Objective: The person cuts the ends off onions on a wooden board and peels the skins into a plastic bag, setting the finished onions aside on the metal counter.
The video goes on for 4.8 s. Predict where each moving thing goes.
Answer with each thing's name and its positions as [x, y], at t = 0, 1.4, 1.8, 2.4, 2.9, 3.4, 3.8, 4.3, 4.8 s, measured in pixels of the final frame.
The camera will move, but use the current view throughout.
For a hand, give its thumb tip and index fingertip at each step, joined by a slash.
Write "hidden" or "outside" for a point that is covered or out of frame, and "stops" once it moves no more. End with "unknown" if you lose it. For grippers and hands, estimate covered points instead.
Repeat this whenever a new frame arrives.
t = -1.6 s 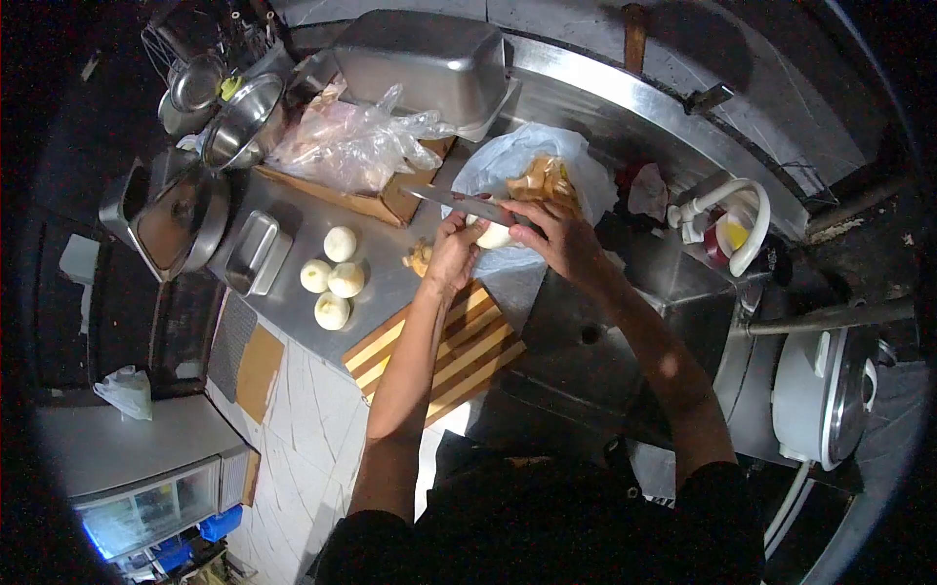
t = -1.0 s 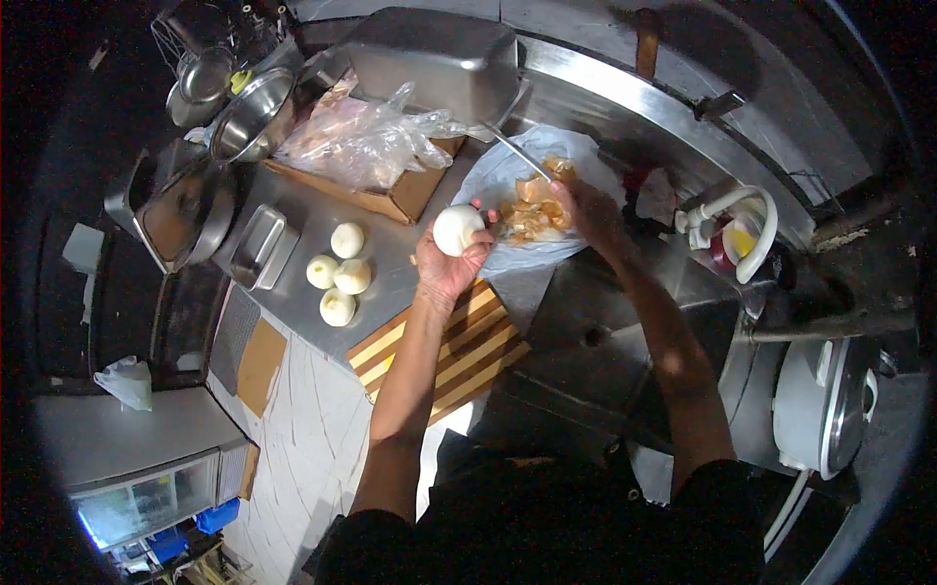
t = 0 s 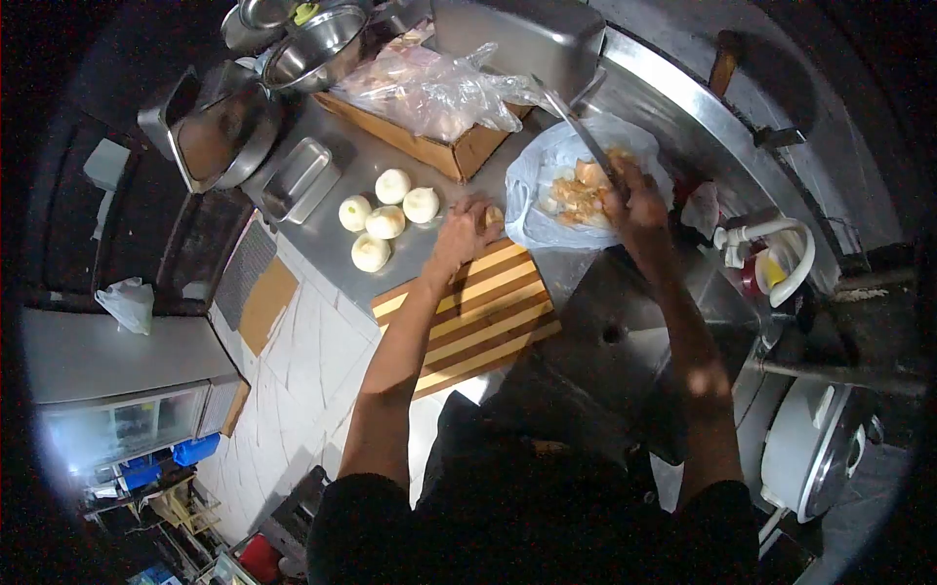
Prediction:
kitchen knife: [593, 146] [491, 315] [484, 316] [485, 330] [498, 316] [495, 320] [484, 320] [486, 322] [514, 284]
small yellow onion: [490, 219] [472, 314] [470, 314] [467, 319] [467, 320] [469, 318] [466, 317] [468, 318] [458, 320]
left hand: [495, 224]/[489, 198] [481, 314]/[459, 299] [478, 313]/[456, 303] [460, 312]/[452, 309] [474, 330]/[457, 308] [465, 303]/[453, 306] [460, 305]/[449, 307] [462, 306]/[451, 305] [457, 311]/[450, 302]
right hand: [614, 190]/[621, 161] [496, 355]/[506, 340] [490, 356]/[501, 341] [500, 365]/[502, 350] [510, 349]/[519, 336] [499, 355]/[509, 343] [483, 353]/[495, 338] [485, 351]/[498, 332] [533, 314]/[541, 300]

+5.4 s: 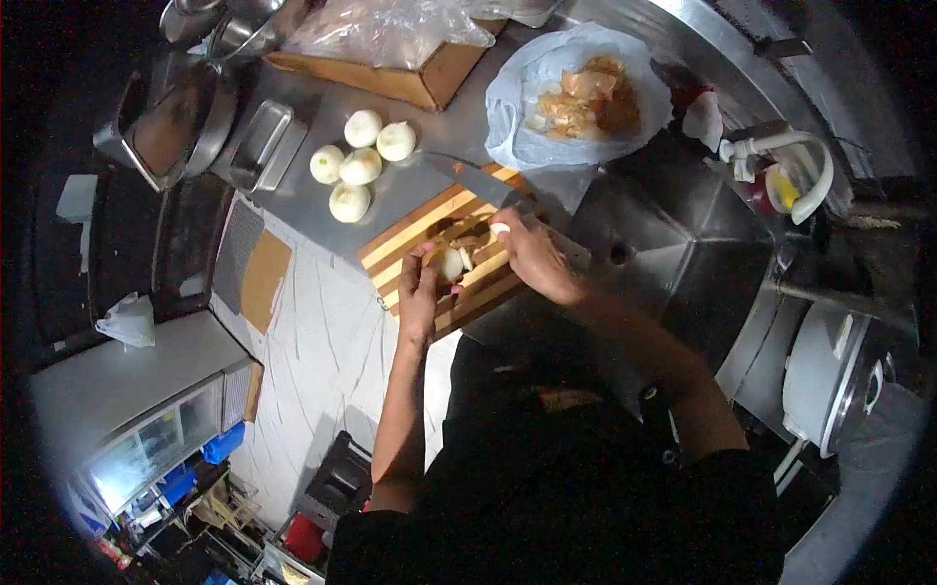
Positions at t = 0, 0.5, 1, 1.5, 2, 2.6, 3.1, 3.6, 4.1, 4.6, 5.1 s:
kitchen knife: [509, 205] [516, 208] [516, 208] [515, 198] [660, 127] [596, 52] [594, 84] [579, 53] [602, 45] [578, 67] [584, 60]
small yellow onion: [445, 265] [531, 144] [532, 104] [505, 69] [551, 80] [565, 87] [552, 81] [555, 94] [559, 101] [560, 86] [558, 90]
left hand: [434, 263]/[433, 242] [511, 126]/[521, 119] [515, 91]/[535, 87] [504, 56]/[505, 51] [528, 44]/[566, 71] [551, 60]/[571, 73] [529, 58]/[550, 69] [541, 70]/[560, 83] [541, 79]/[566, 72] [536, 54]/[557, 70] [538, 65]/[565, 79]
right hand: [503, 234]/[501, 220] [573, 130]/[569, 125] [600, 78]/[596, 54] [532, 219]/[524, 190] [626, 128]/[643, 87] [596, 98]/[601, 72] [584, 101]/[596, 62] [585, 91]/[583, 78] [606, 69]/[601, 70] [582, 101]/[599, 61] [586, 94]/[585, 76]

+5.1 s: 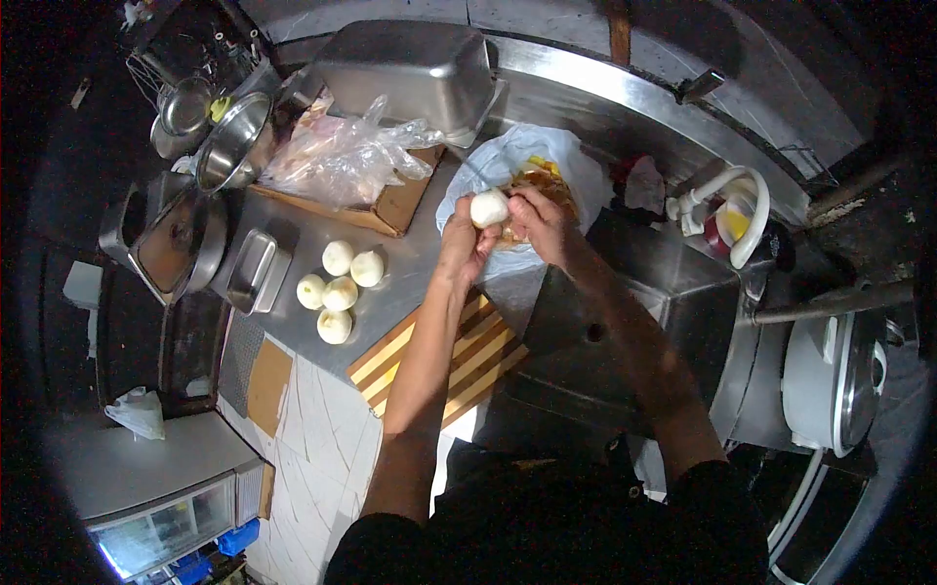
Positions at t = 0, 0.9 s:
kitchen knife: [492, 190] [540, 141]
left hand: [467, 191]/[493, 197] [508, 215]/[493, 188]
right hand: [506, 214]/[506, 194] [548, 156]/[544, 152]

